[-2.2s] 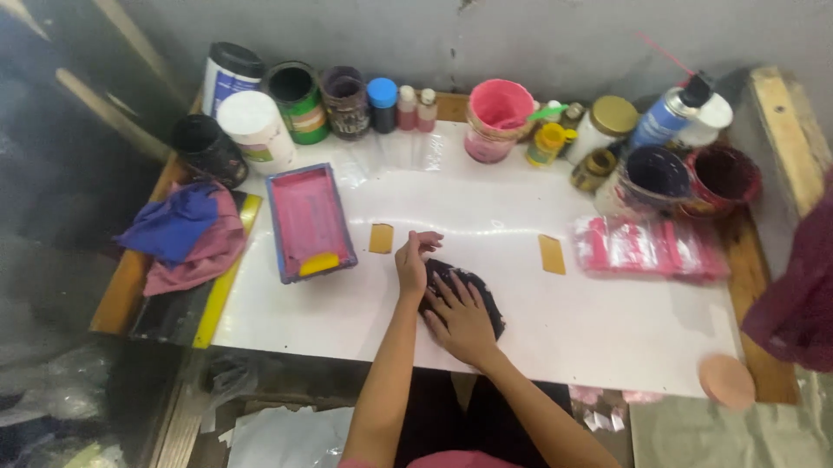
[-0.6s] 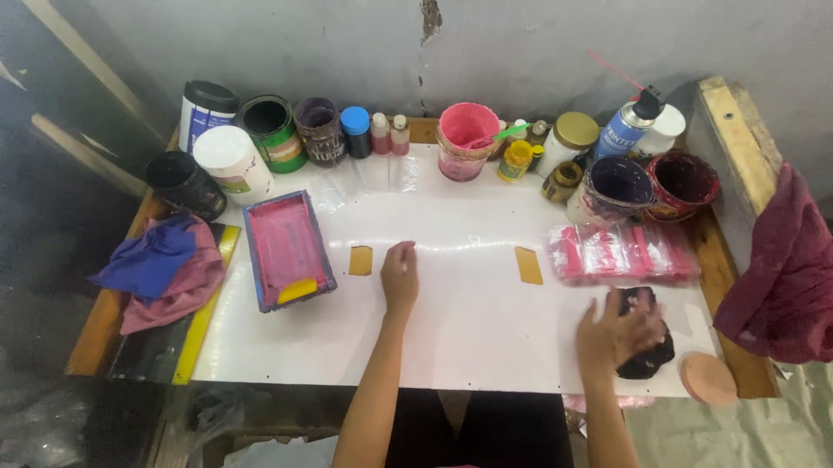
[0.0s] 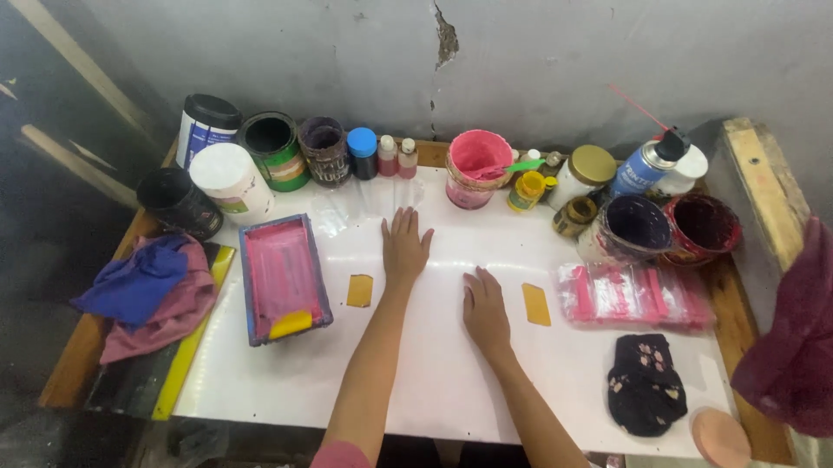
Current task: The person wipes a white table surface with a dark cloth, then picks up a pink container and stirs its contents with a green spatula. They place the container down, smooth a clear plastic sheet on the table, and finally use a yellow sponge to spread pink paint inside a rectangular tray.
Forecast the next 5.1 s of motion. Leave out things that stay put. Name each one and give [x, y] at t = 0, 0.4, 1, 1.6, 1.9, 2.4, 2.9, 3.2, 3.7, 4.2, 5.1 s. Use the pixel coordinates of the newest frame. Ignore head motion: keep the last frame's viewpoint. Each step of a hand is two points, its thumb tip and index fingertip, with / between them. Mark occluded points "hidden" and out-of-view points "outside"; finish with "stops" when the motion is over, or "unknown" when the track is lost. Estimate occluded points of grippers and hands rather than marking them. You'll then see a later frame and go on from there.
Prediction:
clear plastic sheet: [374, 203] [364, 207] [370, 206] [370, 204] [370, 204] [372, 211] [380, 209] [408, 209] [468, 251] [471, 262] [474, 291]
left hand: [432, 227]/[418, 213] [403, 218]/[403, 210] [411, 213]/[404, 219] [392, 208]/[390, 210] [382, 213]/[380, 211] [427, 219]/[423, 213] [386, 209]/[383, 191] [374, 209]/[368, 189] [371, 200]/[359, 185] [412, 222]/[410, 214] [419, 270]/[416, 269]
right hand: [469, 290]/[468, 276] [434, 236]/[431, 228] [418, 219]/[417, 202] [426, 228]/[421, 211] [423, 228]/[423, 210] [429, 215]/[425, 214] [441, 213]/[436, 215] [469, 226]/[458, 223] [539, 283]/[529, 279] [548, 292]/[533, 289] [539, 320]/[543, 297]

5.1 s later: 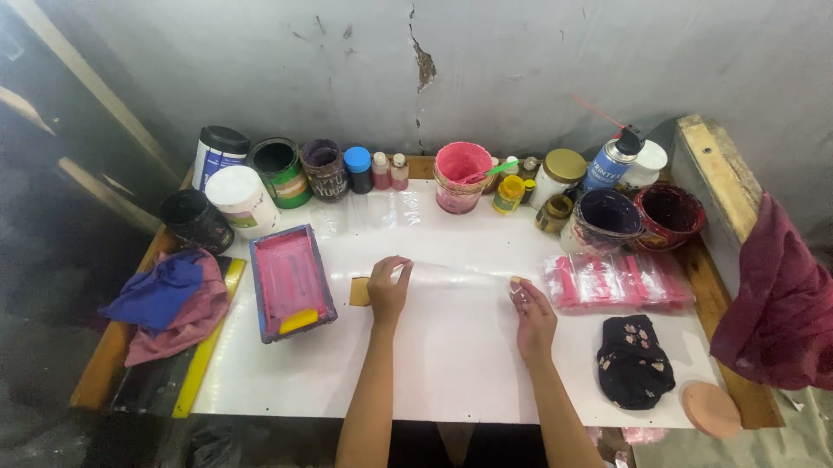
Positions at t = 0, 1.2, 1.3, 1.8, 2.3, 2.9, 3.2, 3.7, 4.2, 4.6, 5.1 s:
clear plastic sheet: [459, 277] [457, 263] [459, 263] [460, 259] stops
left hand: [410, 263]/[407, 262] [404, 262]/[385, 239] [401, 263]/[387, 242] [401, 260]/[403, 252] [421, 265]/[419, 255] [413, 261]/[409, 247] [417, 265]/[410, 250] [418, 266]/[415, 253] [416, 265]/[412, 252] stops
right hand: [522, 302]/[524, 281] [514, 258]/[521, 257] [518, 263]/[528, 255] [525, 270]/[520, 261] [499, 262]/[502, 254] [492, 261]/[501, 251] [493, 262]/[503, 252] [499, 264]/[503, 253] [504, 265]/[507, 252] [512, 270]/[513, 253] [514, 271]/[515, 254]

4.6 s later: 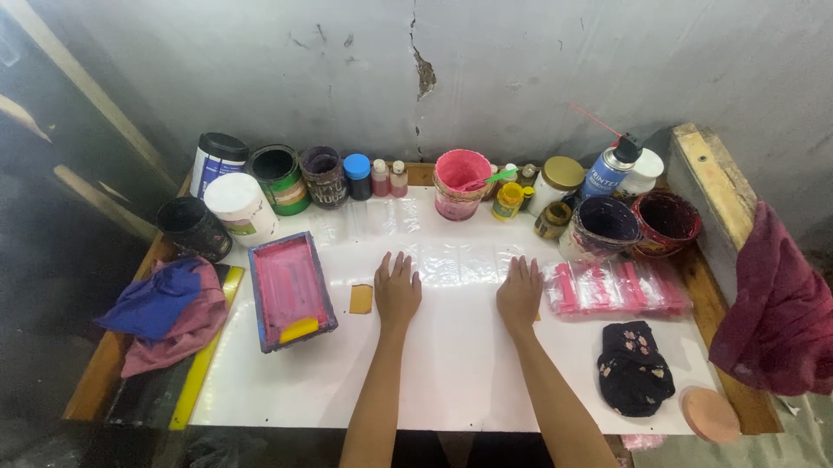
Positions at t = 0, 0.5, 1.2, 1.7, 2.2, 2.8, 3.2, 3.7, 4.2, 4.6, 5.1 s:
left hand: [415, 271]/[409, 257] [414, 270]/[408, 257] [411, 271]/[404, 258] [410, 271]/[400, 255] [428, 296]/[418, 275] [428, 296]/[419, 282] [428, 295]/[419, 280] [429, 293]/[415, 277] [428, 292]/[410, 276] stops
right hand: [512, 276]/[513, 259] [514, 276]/[514, 259] [511, 272]/[513, 261] [507, 270]/[513, 260] [488, 295]/[498, 279] [490, 295]/[501, 281] [488, 294]/[500, 279] [491, 289]/[514, 278] stops

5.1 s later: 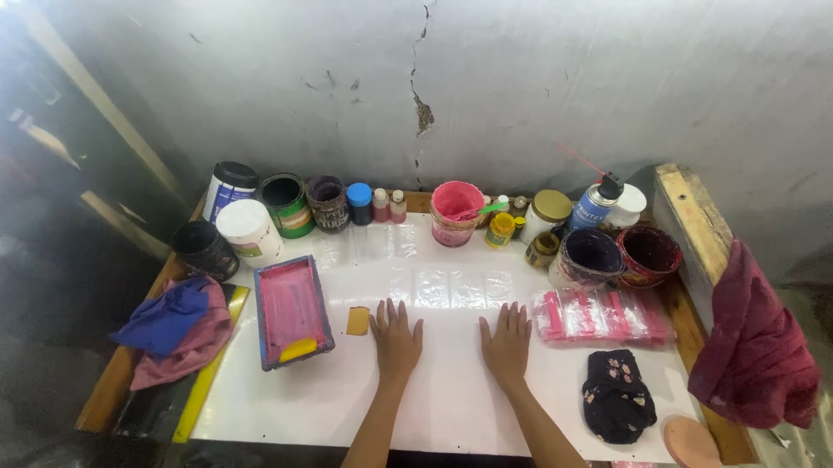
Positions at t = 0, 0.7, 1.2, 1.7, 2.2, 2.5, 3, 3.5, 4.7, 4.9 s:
blue-framed pink rectangular tray: [293, 311] [293, 311] [293, 311] [293, 311] [293, 311] [293, 311] [293, 311] [293, 311] [408, 292] [466, 295]
left hand: [419, 319]/[402, 303] [418, 322]/[394, 304] [417, 321]/[390, 303] [413, 302]/[398, 286] [406, 292]/[398, 275] [404, 292]/[397, 277] [405, 293]/[400, 277] [302, 309]/[290, 292] [382, 332]/[375, 312] [441, 331]/[434, 308]
right hand: [482, 318]/[504, 307] [481, 323]/[506, 305] [482, 322]/[506, 304] [483, 303]/[501, 290] [480, 292]/[496, 281] [481, 291]/[497, 279] [483, 294]/[498, 284] [384, 308]/[385, 301] [439, 329]/[442, 318] [497, 331]/[501, 321]

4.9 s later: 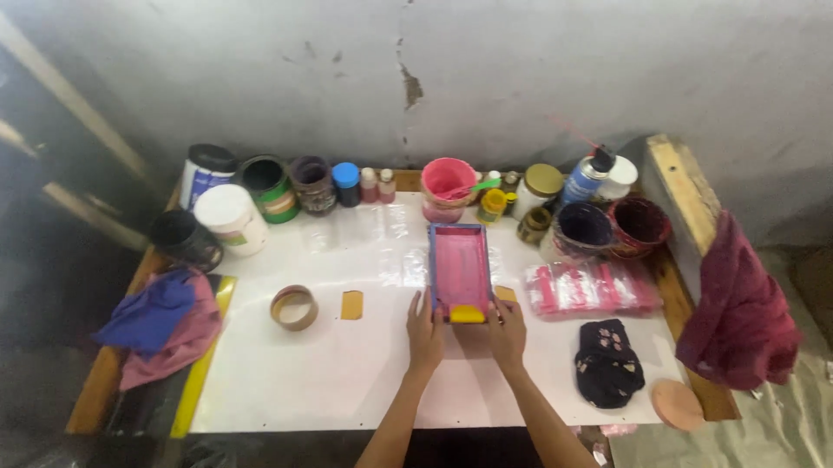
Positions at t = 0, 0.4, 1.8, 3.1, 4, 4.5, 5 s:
blue-framed pink rectangular tray: [459, 272] [491, 266] stops
green-handled spatula: [471, 190] [471, 190] [471, 190] [542, 235] [532, 277] stops
left hand: [436, 309]/[428, 287] [483, 303]/[464, 276] [490, 308]/[472, 277] [480, 306]/[464, 277] stops
right hand: [491, 306]/[495, 296] [520, 295]/[523, 290] [521, 257]/[522, 255] [587, 250]/[578, 244] [556, 287]/[549, 282] [553, 288]/[547, 281] [574, 287]/[566, 285]

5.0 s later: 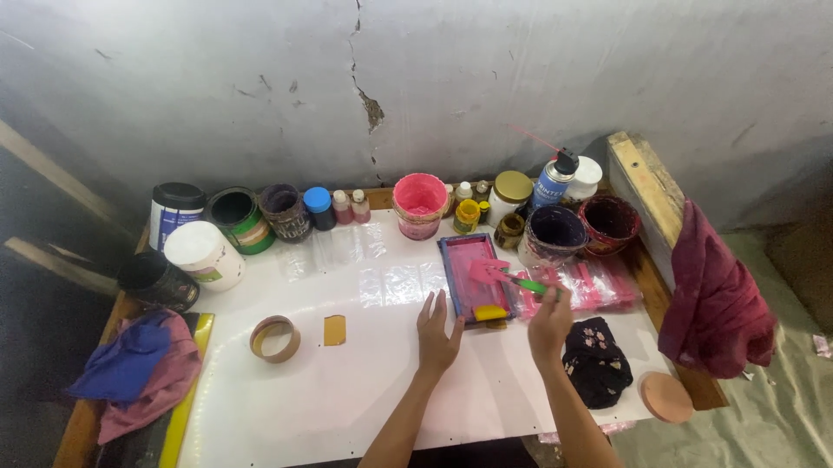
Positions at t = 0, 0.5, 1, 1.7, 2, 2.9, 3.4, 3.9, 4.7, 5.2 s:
yellow sponge squeegee: [489, 312] [489, 312] [489, 312] [486, 313] [486, 308] [473, 261] [480, 291] [475, 257] [471, 261] [475, 287]
green-handled spatula: [514, 279] [496, 220] [439, 208] stops
left hand: [461, 316]/[442, 290] [462, 316]/[443, 290] [460, 315]/[443, 289] [495, 333]/[455, 276] [494, 325]/[453, 277] stops
right hand: [551, 289]/[543, 288] [534, 227]/[529, 227] [455, 209]/[473, 195] [494, 322]/[485, 313] [493, 310]/[485, 305] [475, 264]/[470, 262] [484, 296]/[477, 294] [477, 260]/[472, 258] [473, 262]/[467, 263] [480, 287]/[471, 288]

